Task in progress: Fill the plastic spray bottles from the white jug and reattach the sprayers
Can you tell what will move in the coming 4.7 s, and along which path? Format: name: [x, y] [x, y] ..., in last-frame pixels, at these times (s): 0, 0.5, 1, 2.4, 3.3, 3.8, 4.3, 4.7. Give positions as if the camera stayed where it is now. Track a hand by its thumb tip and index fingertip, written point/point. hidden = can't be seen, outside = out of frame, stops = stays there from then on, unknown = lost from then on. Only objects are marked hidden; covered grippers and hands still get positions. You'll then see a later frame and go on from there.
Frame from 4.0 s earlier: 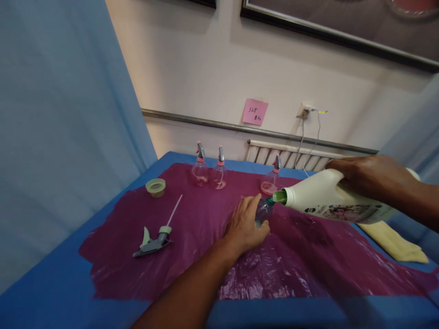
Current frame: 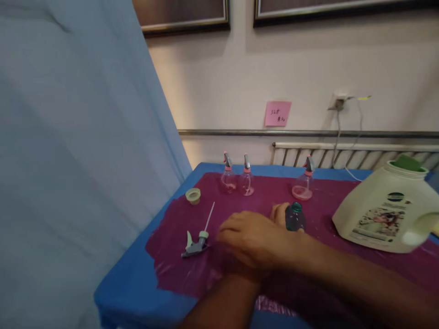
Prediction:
grey and green sprayer head: [196, 245] [195, 244] [289, 159] [297, 190] stops

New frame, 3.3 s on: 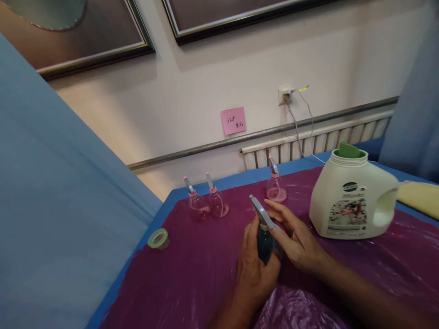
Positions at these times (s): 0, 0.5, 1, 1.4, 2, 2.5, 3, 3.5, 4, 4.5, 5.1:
grey and green sprayer head: [262, 213] [263, 213] [263, 213] [264, 212] [265, 213] [265, 213] [265, 212] [265, 213] [266, 212] [271, 212] [261, 201]
left hand: [275, 247]/[260, 217] [275, 247]/[260, 217] [275, 248]/[258, 218] [275, 248]/[258, 217] [276, 249]/[259, 218] [277, 249]/[260, 218] [276, 248]/[260, 218] [275, 249]/[259, 218] [277, 248]/[259, 218] [278, 251]/[262, 217] [261, 239]/[256, 219]
right hand: [269, 226]/[263, 204] [262, 229]/[263, 204] [266, 227]/[264, 202] [263, 229]/[265, 198] [265, 228]/[266, 198] [270, 226]/[267, 198] [265, 227]/[266, 200] [266, 228]/[267, 205] [267, 230]/[266, 216] [267, 234]/[267, 217] [260, 219]/[262, 211]

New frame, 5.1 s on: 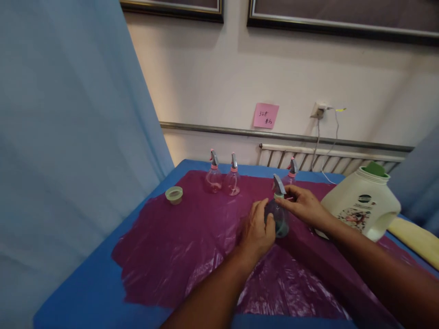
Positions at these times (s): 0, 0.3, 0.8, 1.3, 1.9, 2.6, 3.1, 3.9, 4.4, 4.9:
teal plastic bottle: [277, 219] [272, 198] [265, 188] stops
grey and green sprayer head: [279, 186] [276, 172] [271, 166] stops
clear pink plastic bottle: [232, 184] [232, 184] [232, 184] [232, 184] [234, 186] [274, 208] [277, 226] [276, 227] stops
grey and pink sprayer head: [234, 163] [234, 163] [234, 163] [234, 163] [235, 164] [281, 178] [287, 198] stops
left hand: [269, 216]/[268, 200] [269, 218]/[267, 200] [275, 223]/[274, 205] [275, 223]/[274, 207] [277, 228]/[279, 227] [273, 211]/[273, 199] [285, 232]/[281, 199] [284, 235]/[278, 200] stops
right hand: [276, 199]/[275, 195] [272, 182]/[272, 179] [268, 174]/[269, 172] [274, 174]/[277, 161] [231, 172]/[234, 170] [276, 190]/[276, 186] [281, 213]/[279, 205] [281, 212]/[286, 197] [281, 216]/[286, 193] [286, 215]/[288, 193]

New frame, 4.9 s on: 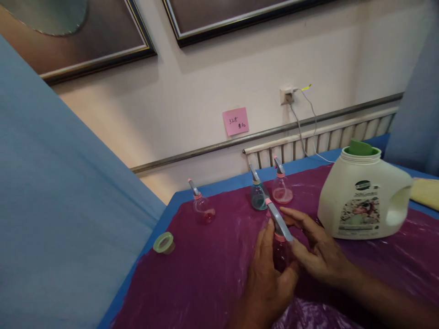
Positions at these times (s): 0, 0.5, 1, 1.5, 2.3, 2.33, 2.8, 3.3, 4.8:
clear pink plastic bottle: [281, 255] [282, 256] [281, 255] [284, 255] [289, 251] [290, 251] [287, 250] [291, 247] [281, 241]
grey and pink sprayer head: [279, 222] [282, 221] [280, 220] [283, 220] [368, 165] [353, 174] outside outside outside
left hand: [295, 261]/[270, 223] [296, 261]/[276, 222] [294, 262]/[272, 224] [295, 263]/[275, 225] [312, 269]/[287, 230] [311, 269]/[287, 231] [311, 269]/[284, 229] [308, 267]/[285, 229] [292, 256]/[275, 224]
right hand: [287, 237]/[280, 209] [286, 238]/[281, 208] [282, 236]/[280, 213] [283, 238]/[278, 224] [334, 203]/[348, 173] [321, 209]/[333, 181] outside outside/[175, 321] [396, 184]/[406, 168]

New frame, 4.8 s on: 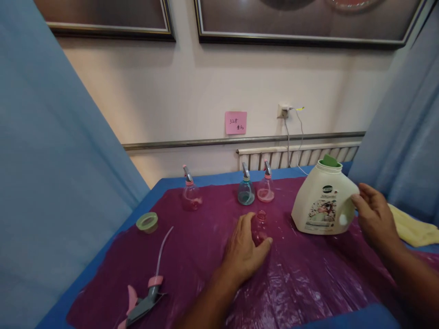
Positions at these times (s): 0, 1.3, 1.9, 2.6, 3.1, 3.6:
white jug with green spout: [324, 200] [322, 220] [327, 210] [331, 208] [329, 204] [330, 200]
right hand: [348, 194]/[357, 184] [338, 197]/[324, 191] [339, 187]/[326, 182] [341, 183]/[328, 179] [333, 178]/[319, 175] [333, 175]/[320, 172]

